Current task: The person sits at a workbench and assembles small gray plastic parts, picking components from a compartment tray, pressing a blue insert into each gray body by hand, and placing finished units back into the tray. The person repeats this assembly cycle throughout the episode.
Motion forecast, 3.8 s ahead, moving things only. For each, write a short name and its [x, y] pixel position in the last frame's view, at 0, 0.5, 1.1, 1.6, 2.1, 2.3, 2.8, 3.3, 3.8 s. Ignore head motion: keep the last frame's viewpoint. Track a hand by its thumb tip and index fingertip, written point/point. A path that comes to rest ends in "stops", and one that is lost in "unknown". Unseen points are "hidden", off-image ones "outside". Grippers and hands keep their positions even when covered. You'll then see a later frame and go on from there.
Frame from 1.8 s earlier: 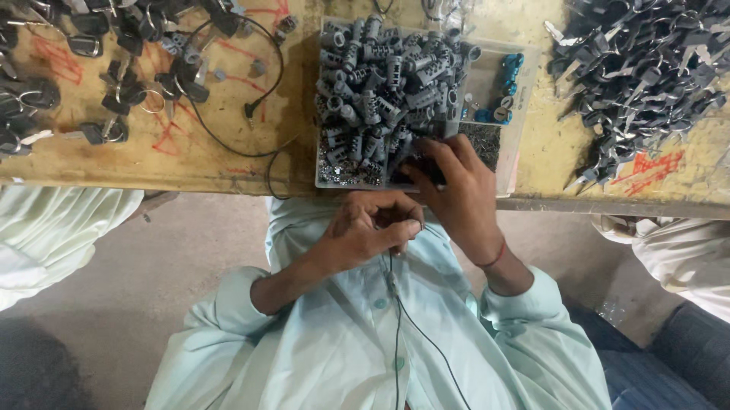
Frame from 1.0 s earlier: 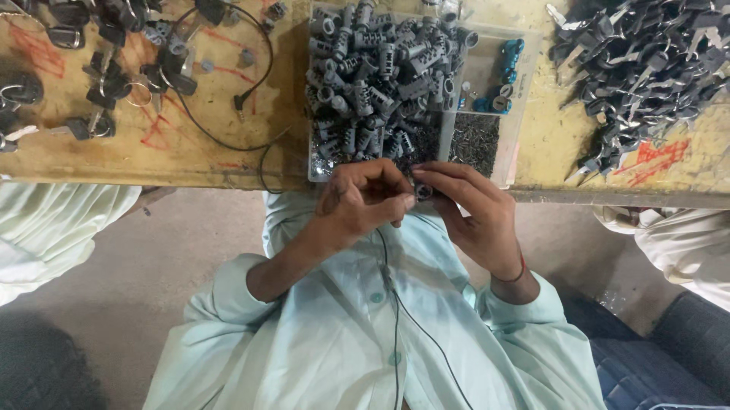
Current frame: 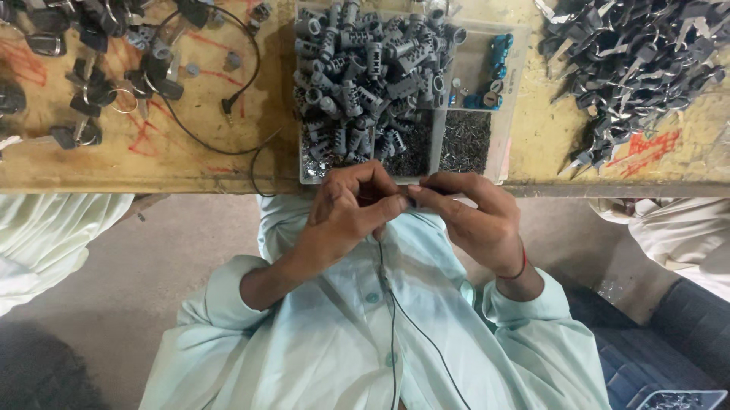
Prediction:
blue lock cap: hidden hidden hidden hidden hidden [495, 124] [481, 164] [454, 183] [428, 201]
left hand: [405, 204]/[395, 205] [411, 208]/[413, 195] [425, 214]/[422, 202] [425, 210]/[425, 199] [418, 211]/[419, 200] [411, 199]/[419, 189] [408, 203]/[427, 188] [410, 213]/[433, 195] [420, 209]/[428, 187]
right hand: [424, 209]/[418, 193] [443, 196]/[430, 173] [473, 89]/[477, 72] [475, 74]/[477, 69] [491, 76]/[492, 57] [491, 131]/[489, 117] [484, 174]/[485, 156] [427, 201]/[431, 181] [555, 54]/[564, 34]

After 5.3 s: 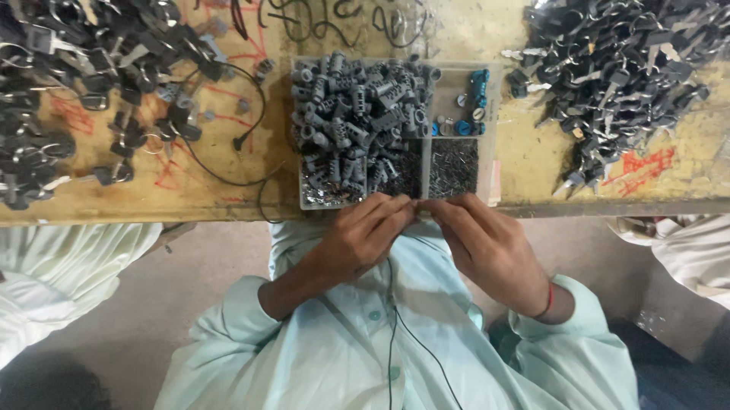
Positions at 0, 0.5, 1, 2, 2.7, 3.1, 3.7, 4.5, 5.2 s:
black-headed keys on a ring: [427, 208] [449, 241] [471, 248] hidden hidden hidden hidden hidden hidden
small metal lock shutter piece: hidden hidden hidden hidden hidden hidden [405, 192] [402, 202] [400, 217]
left hand: [401, 223]/[410, 208] [407, 246]/[408, 233] [378, 231]/[374, 207] [311, 221]/[324, 200] [351, 215]/[346, 204] [381, 197]/[387, 175] [398, 197]/[401, 183] [398, 214]/[401, 203] [394, 220]/[398, 212]
right hand: [444, 226]/[431, 204] [454, 258]/[422, 221] [459, 258]/[404, 225] [425, 195]/[412, 176] [408, 187]/[412, 179] [422, 183]/[422, 177] [417, 195]/[409, 194] [409, 204]/[416, 179] [465, 176]/[464, 167]

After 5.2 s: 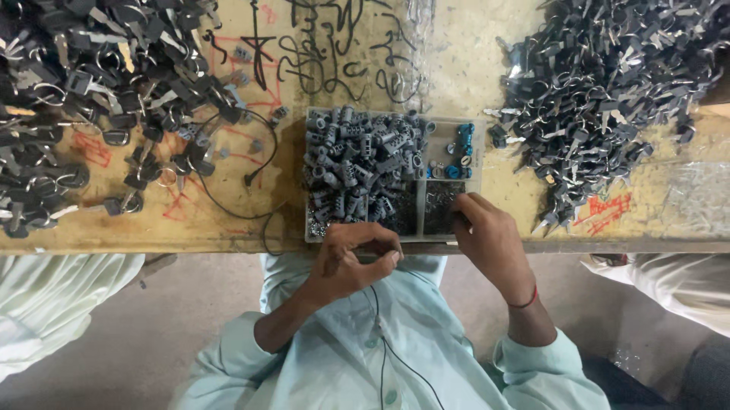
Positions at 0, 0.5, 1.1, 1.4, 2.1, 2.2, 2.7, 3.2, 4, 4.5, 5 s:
small metal lock shutter piece: [398, 253] [410, 239] [433, 222] [472, 201] [425, 277] [416, 280] [420, 291] [407, 304] [408, 295] [402, 293] [406, 300]
left hand: [393, 255]/[396, 248] [405, 243]/[405, 236] [425, 223]/[434, 224] [462, 202]/[474, 197] [415, 278]/[416, 269] [411, 283]/[411, 277] [415, 292]/[417, 283] [403, 305]/[409, 297] [402, 299]/[405, 295] stops
right hand: [455, 216]/[454, 208] [433, 232]/[437, 226] [459, 228]/[458, 225] [526, 232]/[518, 228] [433, 283]/[439, 276] [419, 283]/[425, 279] [428, 292]/[427, 288] [411, 308]/[415, 301] [437, 216]/[442, 207] [477, 223]/[482, 218] [497, 222]/[509, 227]

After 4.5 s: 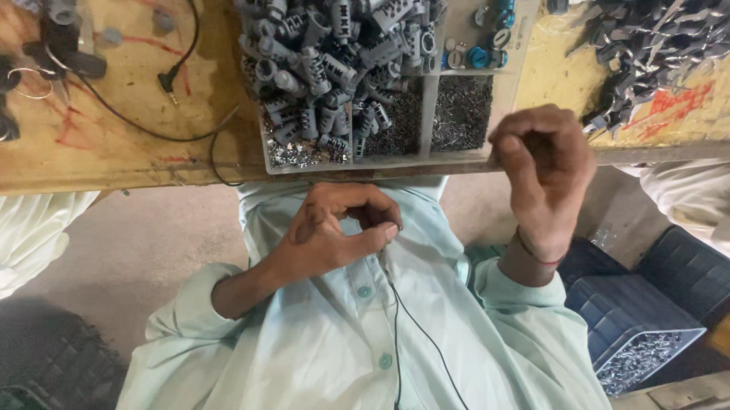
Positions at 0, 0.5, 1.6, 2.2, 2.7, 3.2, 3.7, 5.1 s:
small metal lock shutter piece: [398, 227] [402, 238] [401, 215] [402, 200] hidden hidden hidden hidden
left hand: [390, 234]/[394, 225] [394, 242]/[398, 234] [390, 223]/[394, 210] [397, 206]/[388, 202] [397, 207]/[386, 208] [401, 216]/[401, 201] [407, 216]/[411, 208] [408, 202]/[414, 195]
right hand: [504, 136]/[515, 129] [531, 131]/[545, 138] [427, 187]/[411, 156] [425, 192]/[412, 180] [420, 196]/[411, 187] [446, 135]/[438, 124] [493, 21]/[499, 12] [441, 186]/[434, 176]

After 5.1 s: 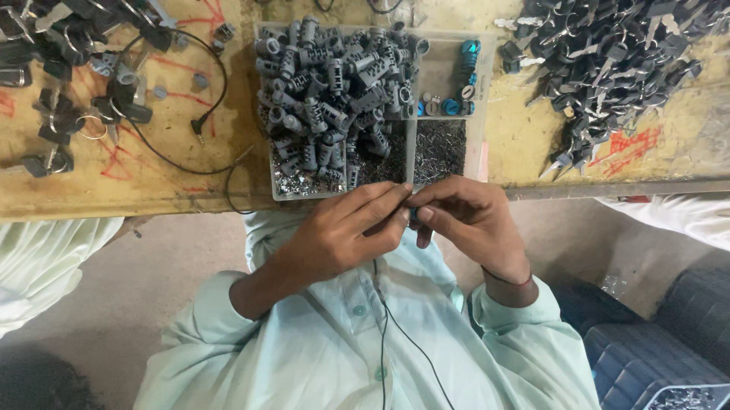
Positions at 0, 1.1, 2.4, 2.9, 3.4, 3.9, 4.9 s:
gray plastic lock cylinder: hidden [385, 215] [404, 249] [403, 238] [401, 227] [395, 217] [502, 107]
blue lock cap: [413, 213] [396, 216] [415, 256] [414, 244] [413, 233] [405, 216] [504, 119]
black-headed keys on a ring: hidden [546, 80] [420, 218] [420, 193] [445, 185] [454, 212] [513, 138]
left hand: [393, 224]/[398, 217] [397, 228]/[402, 205] [413, 264]/[426, 249] [384, 252]/[417, 228] [409, 245]/[423, 234] [398, 228]/[407, 204] [339, 216]/[344, 196]
right hand: [425, 214]/[418, 204] [532, 71]/[537, 52] [444, 220]/[446, 180] [445, 190]/[459, 156] [478, 180]/[462, 166] [458, 208]/[458, 186] [534, 135]/[542, 106]

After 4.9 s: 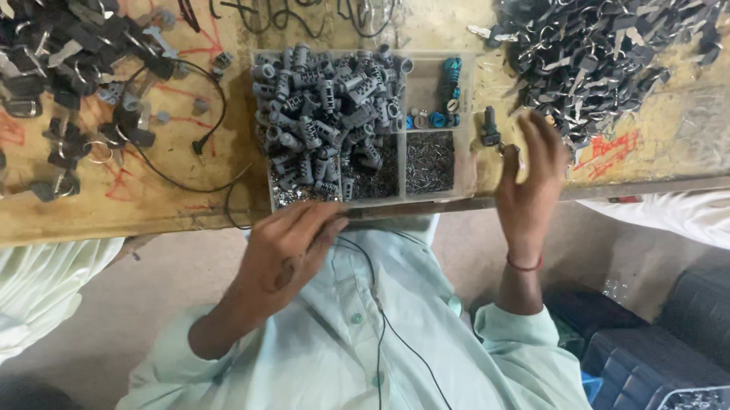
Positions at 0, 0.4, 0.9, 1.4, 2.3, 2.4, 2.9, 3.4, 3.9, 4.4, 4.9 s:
left hand: [337, 226]/[341, 207] [297, 226]/[307, 199] [283, 228]/[296, 207] [329, 218]/[316, 203] [357, 213]/[364, 204] [361, 215]/[365, 203] [366, 214]/[373, 204] [366, 207]/[372, 197] [374, 205]/[382, 192] [375, 194]/[376, 180] [376, 208]/[385, 193]
right hand: [518, 142]/[522, 115] [394, 191]/[397, 179] [396, 191]/[396, 183] [382, 183]/[387, 176] [390, 193]/[384, 179] [393, 194]/[384, 181] [391, 202]/[382, 179] [399, 185]/[392, 170] [404, 179]/[404, 171] [401, 186]/[400, 187] [395, 207]/[393, 205]

